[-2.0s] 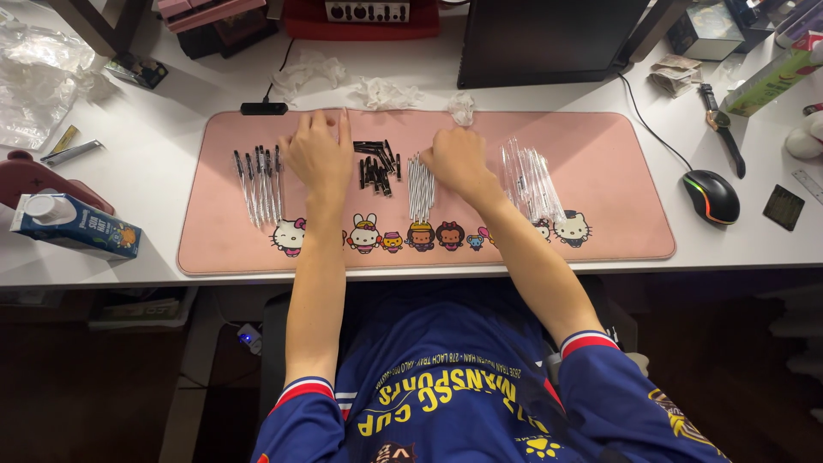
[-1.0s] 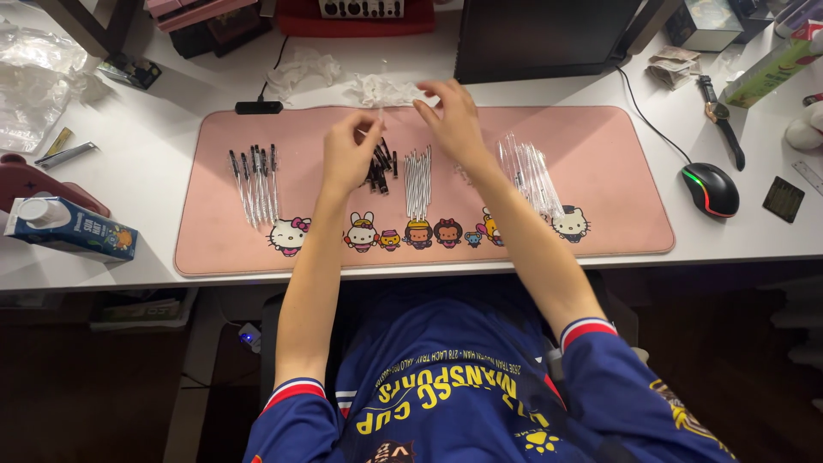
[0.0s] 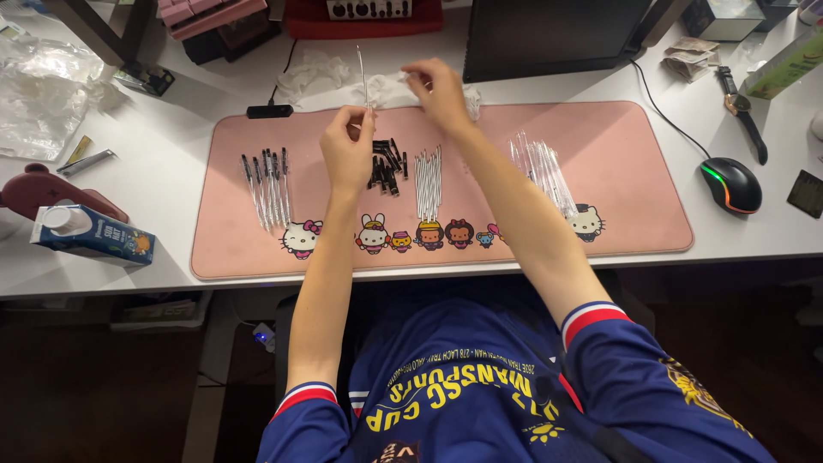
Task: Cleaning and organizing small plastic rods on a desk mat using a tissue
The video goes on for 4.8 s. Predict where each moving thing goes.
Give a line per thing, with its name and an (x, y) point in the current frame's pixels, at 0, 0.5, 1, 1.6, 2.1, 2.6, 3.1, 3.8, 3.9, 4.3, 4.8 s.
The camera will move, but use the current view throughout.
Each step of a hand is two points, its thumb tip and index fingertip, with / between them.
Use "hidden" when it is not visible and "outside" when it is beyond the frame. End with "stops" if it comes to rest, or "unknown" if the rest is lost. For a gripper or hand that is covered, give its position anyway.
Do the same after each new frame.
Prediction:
thin white pen refill: (364, 81) (412, 94) (416, 101) (428, 106) (427, 105) (431, 109) (425, 118) (401, 114) (385, 110) (414, 116) (428, 119)
crumpled white tissue: (403, 89) (415, 107) (413, 112) (425, 116) (418, 120) (430, 110) (440, 108) (428, 119) (433, 114) stops
left hand: (371, 112)/(376, 118) (408, 125)/(412, 128) (416, 128)/(420, 133) (422, 134)/(423, 138) (419, 135)/(416, 135) (418, 138)/(418, 138) (418, 137)/(413, 133) (401, 115)/(401, 112) (382, 108)/(385, 106) (403, 119)/(400, 118) (421, 135)/(418, 134)
right hand: (408, 78)/(401, 69) (425, 104)/(418, 90) (415, 116)/(409, 107) (423, 108)/(424, 115) (412, 118)/(414, 124) (429, 102)/(431, 112) (433, 100)/(434, 110) (429, 103)/(434, 115) (436, 101)/(440, 113) (434, 98)/(433, 101) (425, 108)/(427, 117)

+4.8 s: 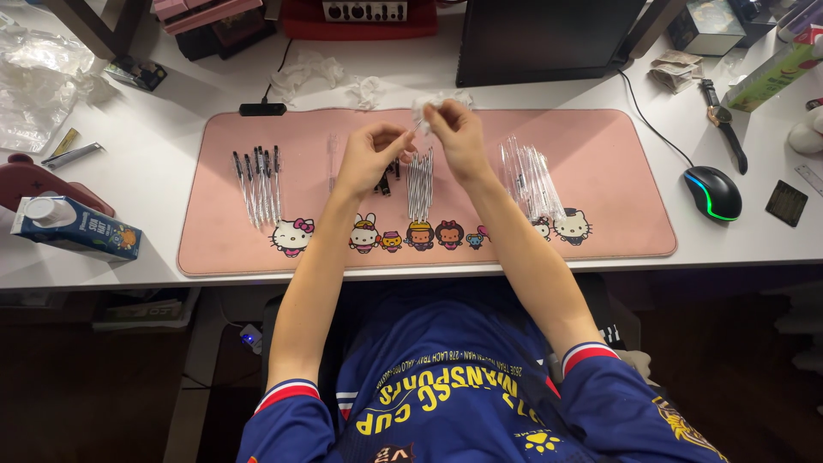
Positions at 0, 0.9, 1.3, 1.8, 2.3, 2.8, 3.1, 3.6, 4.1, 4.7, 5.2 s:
thin white pen refill: (423, 120) (412, 100) (421, 108) (422, 109) (428, 116) (427, 119) (426, 122) (416, 111) (384, 90) (409, 115) (432, 115)
crumpled white tissue: (427, 112) (443, 96) (418, 119) (419, 118) (431, 108) (431, 109) (442, 102) (459, 93) (432, 87) (411, 82) (411, 82)
left hand: (416, 134)/(413, 134) (401, 123)/(400, 122) (415, 135)/(413, 136) (414, 134)/(412, 136) (416, 141)/(414, 139) (417, 143)/(414, 139) (417, 144)/(415, 142) (409, 134)/(403, 134) (381, 114)/(379, 118) (406, 136)/(406, 136) (333, 100)/(337, 114)
right hand: (420, 108)/(422, 117) (434, 96)/(431, 101) (406, 123)/(410, 126) (406, 120)/(407, 122) (417, 110)/(417, 113) (418, 108)/(420, 115) (432, 99)/(433, 106) (454, 89)/(454, 96) (433, 97)/(435, 87) (417, 102)/(411, 102) (443, 96)/(444, 90)

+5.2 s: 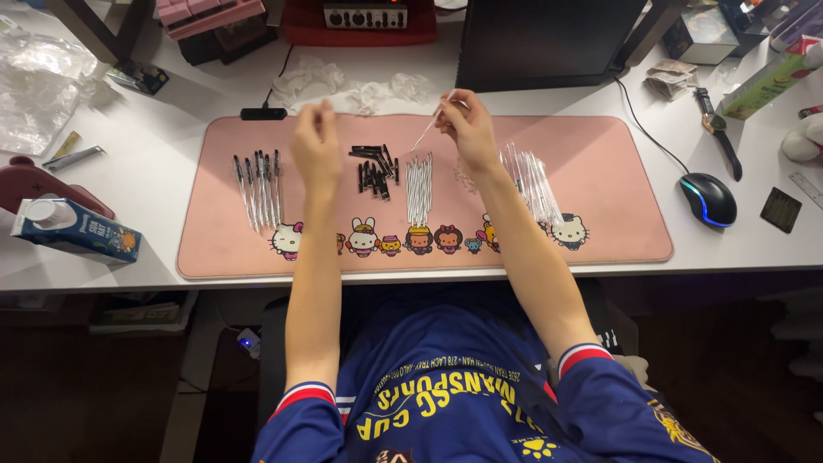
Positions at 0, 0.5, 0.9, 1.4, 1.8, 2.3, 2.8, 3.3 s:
thin white pen refill: (432, 121) (436, 123) (443, 122) (445, 117) (446, 115) (444, 117) (410, 140) (395, 155)
clear plastic pen barrel: (333, 154) (334, 145) (335, 139) (384, 168) (394, 175) (395, 180) (395, 170) (394, 162)
left hand: (334, 105)/(338, 119) (338, 151)/(318, 150) (341, 130)/(331, 141) (391, 145)/(393, 136) (405, 159)/(408, 160) (409, 164)/(415, 164) (408, 156)/(409, 149) (405, 147)/(404, 139)
right hand: (443, 102)/(444, 96) (452, 98)/(449, 99) (455, 98)/(456, 89) (460, 94)/(461, 84) (468, 91)/(471, 80) (466, 91)/(469, 82) (416, 118)/(417, 108) (407, 127)/(401, 115)

